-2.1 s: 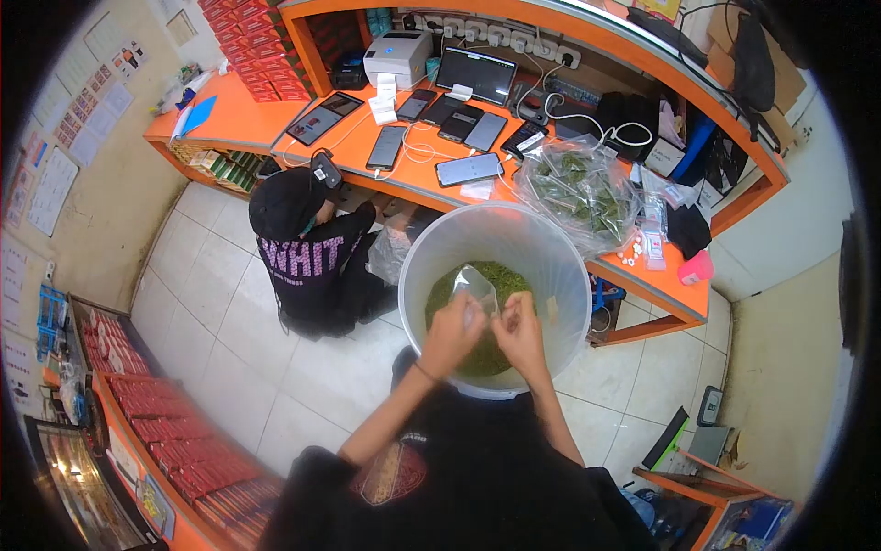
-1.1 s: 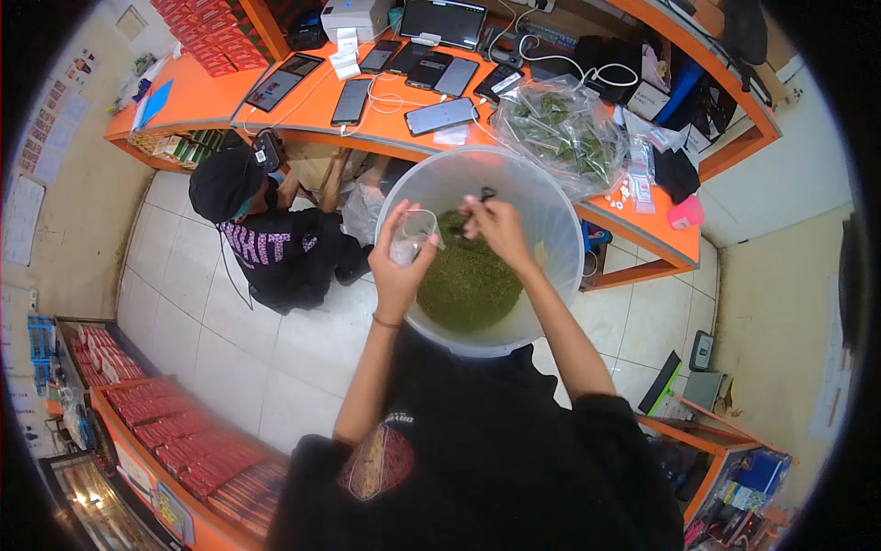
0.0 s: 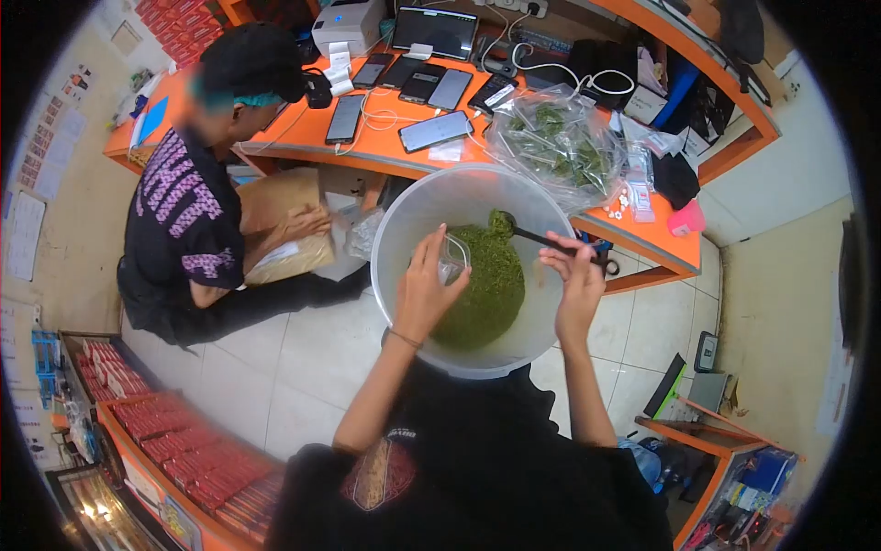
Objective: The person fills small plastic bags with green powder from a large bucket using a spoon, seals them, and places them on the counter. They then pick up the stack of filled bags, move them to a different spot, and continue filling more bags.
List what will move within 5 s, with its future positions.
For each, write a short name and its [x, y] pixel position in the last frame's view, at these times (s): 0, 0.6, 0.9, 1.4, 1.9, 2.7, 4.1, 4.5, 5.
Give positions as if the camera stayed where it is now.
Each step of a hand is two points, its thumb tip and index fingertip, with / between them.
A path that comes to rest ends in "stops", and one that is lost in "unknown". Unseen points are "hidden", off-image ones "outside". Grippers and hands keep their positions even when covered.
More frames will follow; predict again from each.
black long-handled measuring spoon: [548, 242] [516, 295] [504, 258] [521, 265] [490, 265] [486, 306] [509, 258] [508, 290] [517, 290]
small clear zip bag: [453, 258] [462, 250] [473, 267] [473, 272] [463, 276] [465, 301] hidden hidden hidden
small clear zip bag: hidden hidden hidden hidden hidden hidden [458, 259] [477, 270] [492, 259]
bunch of empty clear plastic bags: [443, 273] [444, 266] [453, 282] [427, 285] [428, 286] [432, 288] [443, 305] [435, 304] [455, 312]
left hand: [463, 266]/[440, 219] [476, 261]/[444, 209] [481, 273]/[460, 225] [460, 254]/[458, 250] [460, 258]/[459, 255] [451, 273]/[450, 272] [456, 258]/[461, 251] [454, 260]/[460, 251] [480, 277]/[476, 270]
right hand: [583, 245]/[553, 239] [516, 287]/[518, 284] [496, 257]/[497, 260] [489, 254]/[491, 260] [475, 269]/[480, 262] [471, 302]/[484, 300] [479, 282]/[478, 270] [483, 279]/[479, 270] [484, 279]/[488, 284]

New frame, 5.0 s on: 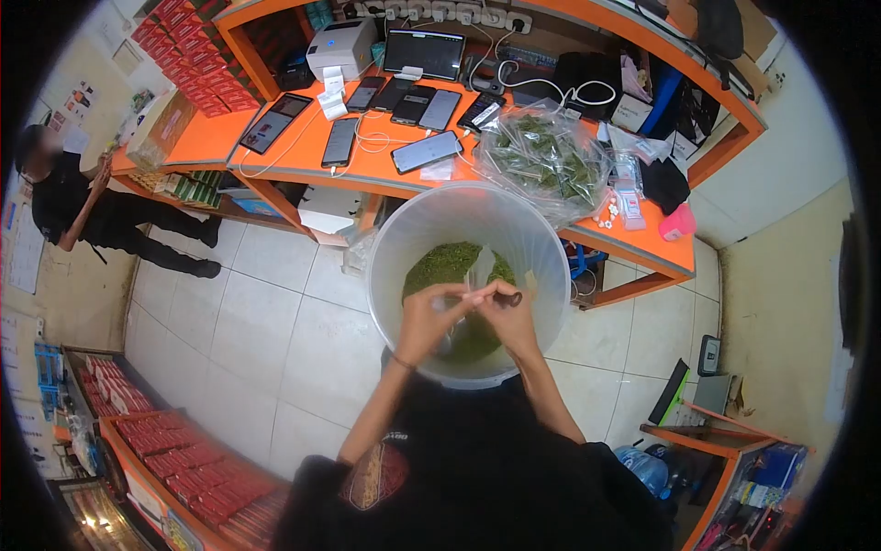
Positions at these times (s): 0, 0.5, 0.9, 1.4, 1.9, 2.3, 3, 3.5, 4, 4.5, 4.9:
black long-handled measuring spoon: [504, 300] [496, 304] [483, 306] [478, 309] [494, 311] [491, 300] [490, 308] [491, 257] [476, 282] [463, 303] [485, 277]
small clear zip bag: [479, 271] [479, 282] [468, 289] [454, 286] [470, 262] [462, 261] [459, 303] [419, 285] [399, 276] [388, 273] [399, 275]
bunch of empty clear plastic bags: [445, 324] [446, 328] [445, 330] [448, 339] [450, 307] [439, 303] [436, 316] [403, 301] [389, 298] [377, 296] [388, 295]
left hand: [467, 290]/[464, 283] [461, 294]/[465, 289] [456, 299]/[458, 294] [454, 301]/[448, 297] [463, 294]/[456, 278] [445, 289]/[442, 277] [457, 312]/[455, 281] [437, 297]/[405, 258] [417, 284]/[383, 252] [409, 281]/[374, 252] [423, 284]/[383, 248]
right hand: [472, 291]/[476, 296] [467, 293]/[469, 302] [464, 302]/[466, 310] [462, 298]/[467, 286] [481, 289]/[490, 275] [478, 282]/[481, 278] [470, 295]/[475, 281] [480, 251]/[468, 256] [412, 311]/[413, 307] [473, 270]/[467, 285] [517, 250]/[505, 258]

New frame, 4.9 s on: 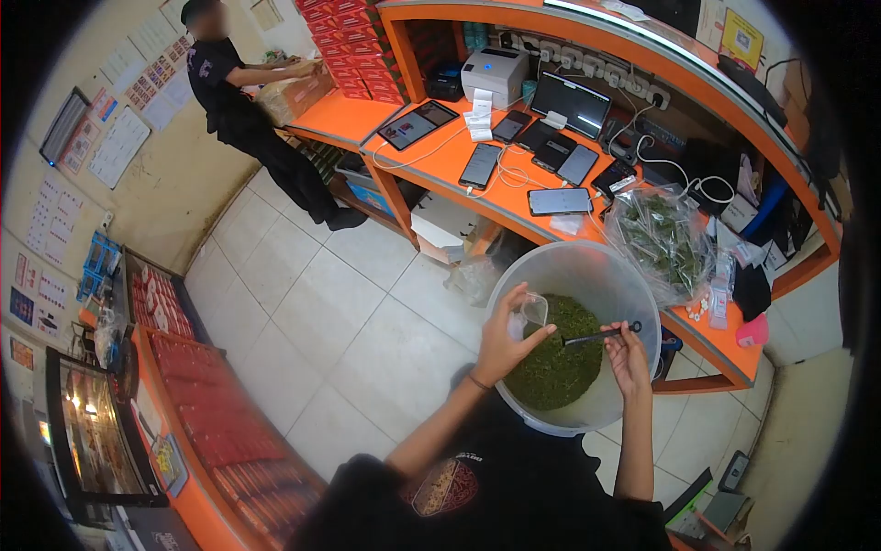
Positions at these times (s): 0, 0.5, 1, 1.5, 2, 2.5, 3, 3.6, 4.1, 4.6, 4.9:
black long-handled measuring spoon: [592, 336] [596, 333] [600, 332] [603, 330] [616, 324] [634, 321] [595, 347] [596, 338] [612, 333] [602, 340] [594, 349]
small clear zip bag: [533, 311] [537, 316] [540, 317] [542, 316] [538, 312] [556, 315] [566, 313] [563, 331] [573, 329] [572, 334] [571, 344]
bunch of empty clear plastic bags: [516, 326] [519, 331] [521, 330] [520, 329] [521, 328] [540, 322] [554, 317] [546, 339] [541, 327] [538, 327] [545, 337]
left hand: [551, 327]/[525, 283] [553, 328]/[531, 291] [553, 329]/[532, 291] [550, 328]/[532, 293] [553, 328]/[529, 288] [567, 327]/[549, 290] [576, 325]/[564, 290] [565, 344]/[562, 304] [569, 330]/[566, 320] [565, 321]/[564, 318] [567, 334]/[567, 330]
right hand: [626, 320]/[614, 324] [633, 319]/[621, 320] [636, 319]/[624, 320] [639, 319]/[627, 320] [649, 323]/[638, 320] [669, 337]/[654, 327] [588, 373]/[595, 361] [584, 327]/[585, 328] [592, 323]/[591, 324] [585, 332]/[585, 334] [580, 340]/[582, 339]

